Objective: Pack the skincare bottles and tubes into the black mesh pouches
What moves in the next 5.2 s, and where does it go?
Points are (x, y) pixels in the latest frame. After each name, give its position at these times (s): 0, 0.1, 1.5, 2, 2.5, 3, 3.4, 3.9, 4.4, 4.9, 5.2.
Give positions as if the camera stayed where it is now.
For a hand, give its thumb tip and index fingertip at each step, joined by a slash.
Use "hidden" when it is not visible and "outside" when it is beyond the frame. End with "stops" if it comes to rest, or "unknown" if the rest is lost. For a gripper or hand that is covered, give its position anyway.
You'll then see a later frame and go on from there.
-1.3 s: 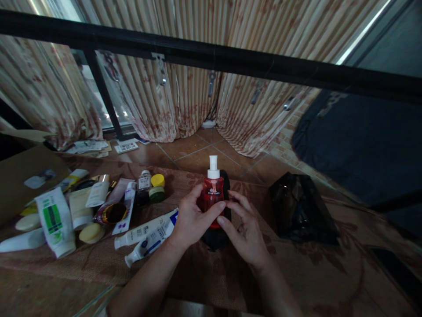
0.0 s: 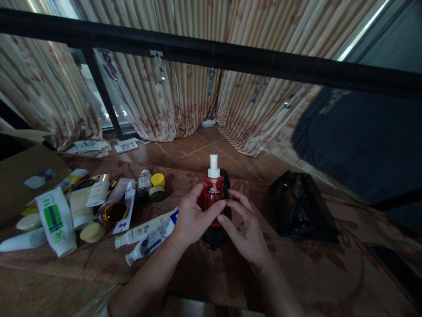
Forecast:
red pump bottle: (214, 195) (214, 195) (216, 196) (216, 197) (217, 197) (218, 198) (220, 200) (218, 208) (217, 208) (215, 207) (210, 213)
narrow black mesh pouch: (216, 230) (216, 230) (216, 230) (216, 230) (216, 230) (216, 230) (216, 230) (216, 230) (216, 230) (218, 213) (219, 208)
left hand: (223, 202)/(219, 190) (223, 202)/(219, 190) (224, 204)/(222, 190) (225, 204)/(222, 189) (226, 205)/(223, 189) (225, 204)/(224, 187) (226, 206)/(225, 190) (225, 206)/(227, 201) (220, 200)/(222, 191) (215, 197)/(219, 189) (208, 189)/(212, 186)
right hand: (220, 218)/(220, 206) (220, 217)/(220, 206) (220, 216)/(219, 205) (220, 217)/(220, 205) (220, 217)/(220, 205) (220, 217)/(220, 205) (220, 217)/(220, 204) (220, 216)/(219, 204) (220, 217)/(220, 204) (221, 216)/(220, 203) (231, 215)/(226, 200)

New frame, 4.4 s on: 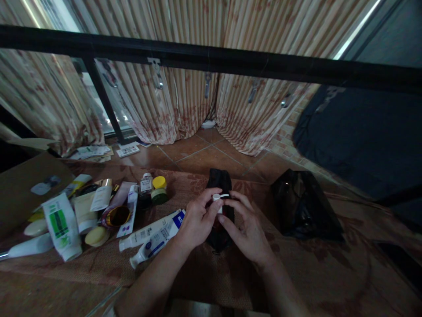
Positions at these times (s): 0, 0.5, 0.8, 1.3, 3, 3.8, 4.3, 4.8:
red pump bottle: (218, 209) (216, 208) (211, 215) (214, 215) hidden hidden hidden hidden
white tube with blue end: (158, 240) (158, 240) (158, 240) (158, 240) (174, 232) (174, 225) (180, 219) (191, 209)
narrow black mesh pouch: (219, 216) (219, 214) (219, 208) (220, 209) (223, 209) (224, 209) (225, 208) (227, 208)
left hand: (221, 201)/(223, 192) (216, 198)/(220, 190) (209, 191)/(213, 188) (212, 194)/(217, 186) (184, 220)/(184, 212) (182, 218)/(187, 219) (188, 213)/(189, 218) (197, 195)/(195, 201)
right hand: (221, 218)/(221, 205) (222, 217)/(221, 204) (232, 216)/(227, 201) (232, 216)/(227, 202) (236, 209)/(233, 202) (236, 209)/(233, 200) stops

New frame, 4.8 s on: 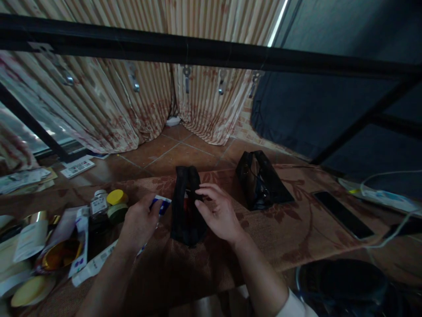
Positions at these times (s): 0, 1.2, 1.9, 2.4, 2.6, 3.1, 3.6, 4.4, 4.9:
white tube with blue end: (152, 218) (165, 201) (168, 204) (168, 204) (167, 204) (167, 210) (170, 212) stops
left hand: (161, 201)/(160, 208) (163, 210)/(166, 210) (170, 227)/(169, 222) (170, 225)/(167, 214) (165, 225)/(164, 212) (171, 220)/(166, 217) stops

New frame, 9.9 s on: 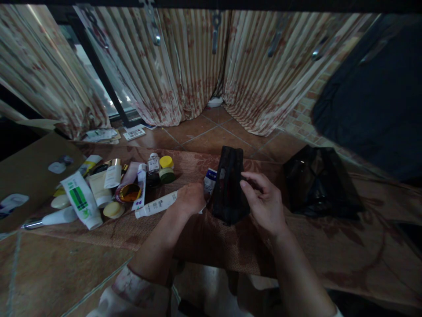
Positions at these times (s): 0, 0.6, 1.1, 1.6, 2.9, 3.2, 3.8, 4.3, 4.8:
white tube with blue end: (208, 186) (208, 185) (209, 185) (209, 185) (202, 167) (201, 161) (198, 162) (204, 163) (205, 162)
left hand: (208, 196)/(204, 188) (208, 197)/(204, 188) (206, 197)/(203, 189) (203, 198)/(202, 188) (198, 176)/(200, 178) (199, 166)/(201, 164) (185, 155)/(209, 158) (195, 157)/(213, 160) (194, 160)/(212, 161)
right hand: (243, 183)/(241, 176) (243, 183)/(241, 175) (243, 183)/(241, 175) (243, 183)/(241, 175) (244, 182)/(242, 174) (244, 183)/(242, 174) (256, 177)/(256, 169) (256, 177)/(254, 171) (253, 177)/(251, 172)

